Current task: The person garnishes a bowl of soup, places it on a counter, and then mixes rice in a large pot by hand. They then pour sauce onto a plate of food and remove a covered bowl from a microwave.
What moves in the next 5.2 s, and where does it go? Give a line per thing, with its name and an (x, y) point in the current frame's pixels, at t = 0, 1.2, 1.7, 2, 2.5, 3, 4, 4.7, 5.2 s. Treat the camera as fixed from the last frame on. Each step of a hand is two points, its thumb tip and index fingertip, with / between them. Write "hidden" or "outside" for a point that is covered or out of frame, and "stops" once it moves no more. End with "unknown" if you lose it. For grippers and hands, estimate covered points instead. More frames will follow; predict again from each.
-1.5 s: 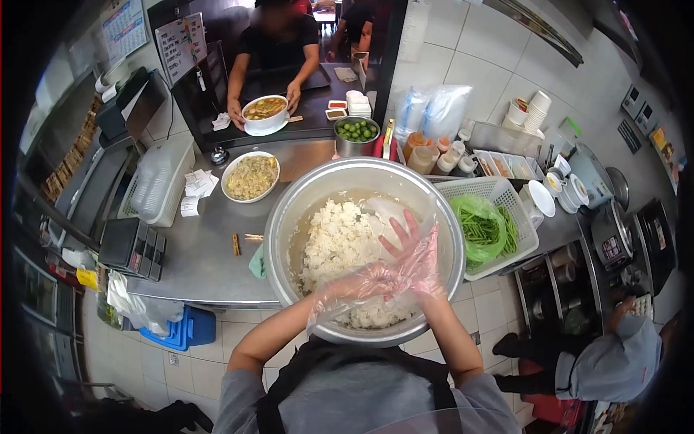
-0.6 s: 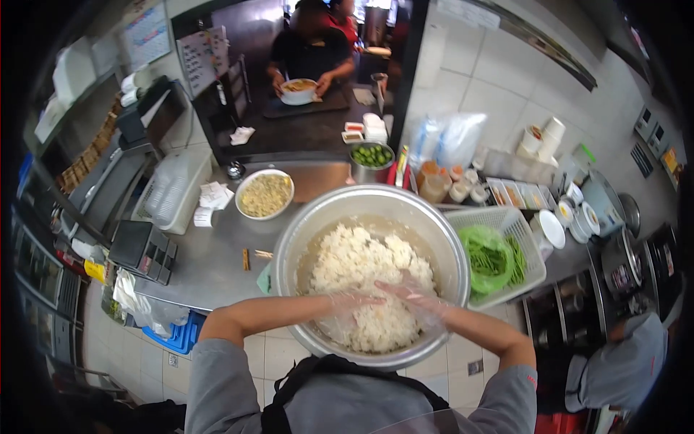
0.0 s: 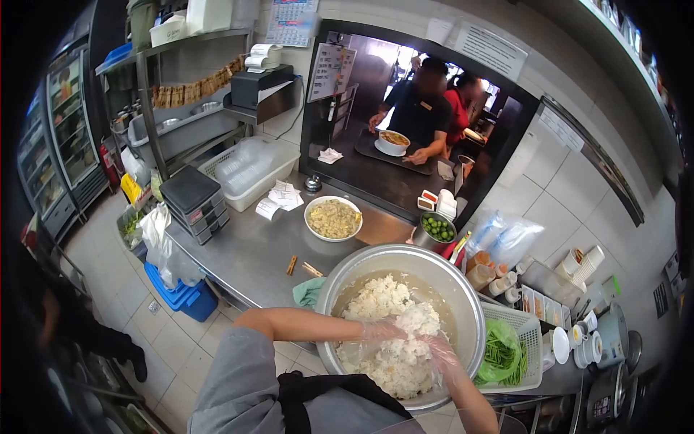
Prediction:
cooked white rice: (390, 336) (400, 331) (402, 323) (396, 328) (389, 327) (394, 330) (388, 334) (385, 336) (391, 340)
left hand: (407, 342)/(404, 325) (397, 284)/(393, 279) (403, 304)/(398, 300) (396, 315)/(391, 315) (395, 310)/(389, 309) (405, 312)/(399, 304) (402, 324)/(416, 295) (400, 315)/(391, 298) (412, 318)/(408, 294)
right hand: (418, 330)/(416, 327) (426, 322)/(423, 312) (423, 337)/(418, 330) (430, 333)/(428, 329) (427, 345)/(423, 358) (434, 346)/(413, 363) (399, 322)/(404, 284) (405, 320)/(416, 293) (414, 321)/(423, 305)

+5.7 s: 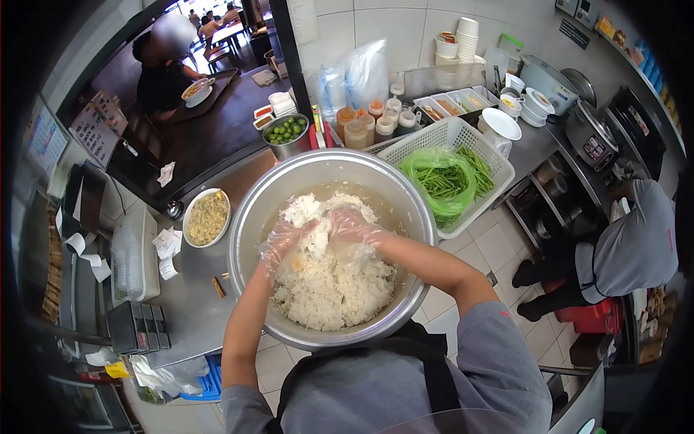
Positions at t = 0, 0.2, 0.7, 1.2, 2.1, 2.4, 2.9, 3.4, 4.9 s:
left hand: (319, 219)/(302, 199) (312, 220)/(296, 211) (318, 234)/(310, 220) (307, 227)/(296, 204) (310, 251)/(296, 225) (301, 230)/(321, 225) (318, 231)/(311, 210) (313, 221)/(299, 212) (297, 233)/(298, 218)
right hand: (326, 240)/(329, 218) (328, 240)/(329, 216) (320, 214)/(324, 188) (318, 228)/(317, 203) (337, 247)/(324, 237) (323, 231)/(318, 234) (323, 214)/(324, 216) (323, 223)/(323, 215) (317, 229)/(315, 206)

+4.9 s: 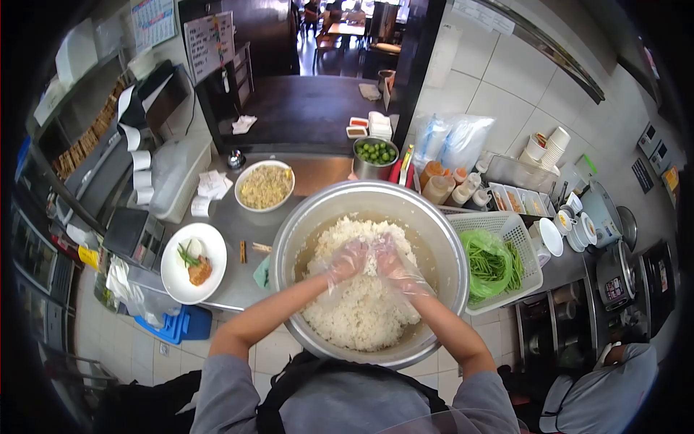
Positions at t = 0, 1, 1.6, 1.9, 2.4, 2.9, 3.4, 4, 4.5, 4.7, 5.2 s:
cooked white rice: (362, 284) (356, 277) (360, 277) (363, 277) (357, 272) (354, 266) (354, 269) stops
left hand: (351, 247)/(359, 235) (368, 245)/(366, 242) (379, 241)/(379, 233) (378, 242)/(372, 228) (335, 302)/(349, 285) (345, 303)/(372, 284) (360, 276)/(370, 271) (379, 260)/(374, 236) (356, 236)/(341, 208) (353, 225)/(341, 203) (352, 226)/(341, 206)
right hand: (369, 253)/(377, 233) (382, 240)/(378, 243) (377, 222)/(375, 225) (382, 244)/(382, 234) (390, 295)/(389, 289) (382, 273)/(373, 276) (401, 284)/(394, 273) (392, 266)/(386, 262) (382, 253)/(385, 262) (386, 283)/(375, 260) (341, 298)/(329, 295)

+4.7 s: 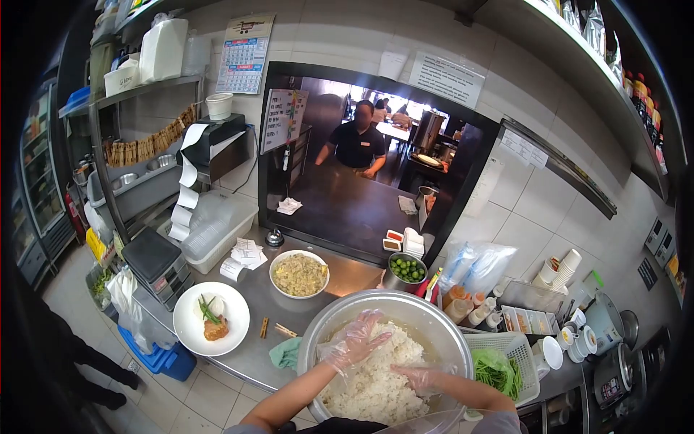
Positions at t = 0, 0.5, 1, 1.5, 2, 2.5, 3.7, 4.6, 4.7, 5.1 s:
left hand: (389, 335)/(381, 314) (386, 336)/(380, 317) (385, 339)/(382, 324) (343, 385)/(333, 370) (340, 408)/(371, 405) (356, 404)/(387, 400) (387, 361)/(384, 345) (385, 337)/(379, 324) (385, 350)/(383, 330) (384, 364)/(380, 345)
right hand: (398, 386)/(390, 366) (358, 393)/(345, 388) (371, 386)/(358, 383) (397, 376)/(400, 359) (391, 394)/(390, 403) (393, 383)/(384, 397) (392, 389)/(392, 390) (401, 369)/(399, 342) (388, 381)/(391, 339) (376, 365)/(381, 338)

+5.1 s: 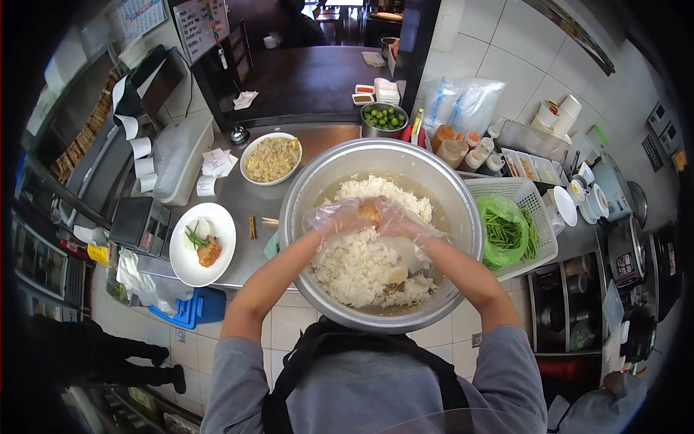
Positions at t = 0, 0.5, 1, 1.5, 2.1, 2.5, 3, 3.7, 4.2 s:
left hand: (377, 228)/(369, 207) (373, 201)/(364, 193) (371, 212)/(369, 199) (379, 208)/(378, 201) (377, 196)/(380, 196) (369, 221)/(367, 213) (380, 216)/(379, 205) (387, 213)/(386, 197) (386, 283)/(378, 263)
right hand: (371, 230)/(369, 198) (368, 223)/(374, 198) (370, 218)/(372, 189) (387, 218)/(387, 204) (388, 202)/(382, 193) (382, 217)/(393, 196) (375, 231)/(375, 206) (385, 201)/(392, 192) (424, 290)/(409, 277)

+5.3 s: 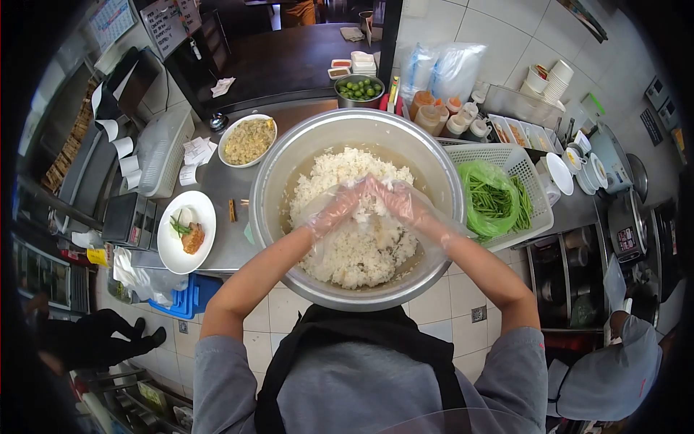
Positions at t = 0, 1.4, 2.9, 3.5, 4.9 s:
cooked white rice: (356, 219) (352, 220) (354, 220) (355, 221) (346, 248)
left hand: (371, 185)/(371, 181) (350, 183)/(349, 177) (359, 203)/(349, 199) (373, 240)/(371, 210) (327, 203)/(336, 191)
right hand: (395, 184)/(378, 175) (360, 171)/(358, 161) (369, 213)/(362, 210) (381, 231)/(381, 226) (322, 201)/(296, 166)

